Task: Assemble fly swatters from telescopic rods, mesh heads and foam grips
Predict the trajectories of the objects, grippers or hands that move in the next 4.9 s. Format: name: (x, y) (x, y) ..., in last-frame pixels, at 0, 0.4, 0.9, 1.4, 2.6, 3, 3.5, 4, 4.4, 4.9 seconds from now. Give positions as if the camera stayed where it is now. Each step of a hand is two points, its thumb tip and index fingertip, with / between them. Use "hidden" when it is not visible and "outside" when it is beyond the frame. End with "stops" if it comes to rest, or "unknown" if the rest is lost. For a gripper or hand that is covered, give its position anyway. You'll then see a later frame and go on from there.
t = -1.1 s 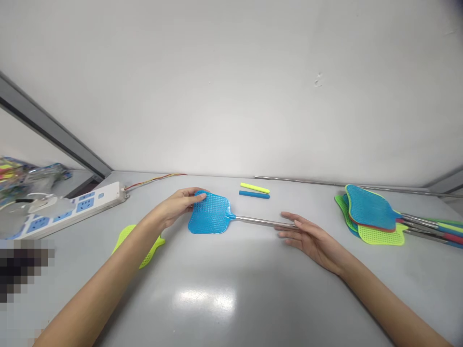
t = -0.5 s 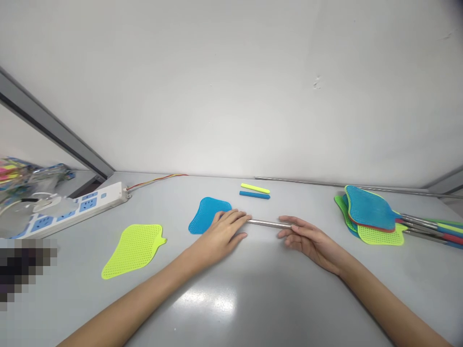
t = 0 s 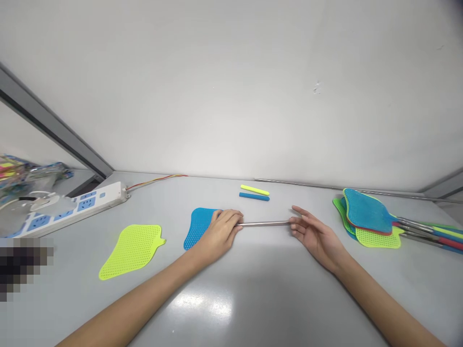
blue foam grip: (255, 197) (255, 197) (255, 197) (252, 193) (306, 223) (311, 227) (310, 226) (309, 224) (308, 230) (306, 227)
right hand: (305, 218)/(295, 208) (290, 203)/(279, 202) (272, 202)/(265, 208) (268, 201)/(268, 213) (327, 214)/(320, 220) (329, 214)/(322, 222) (328, 213)/(322, 221) (328, 213)/(323, 219) (329, 213)/(321, 219) (323, 218)/(312, 220)

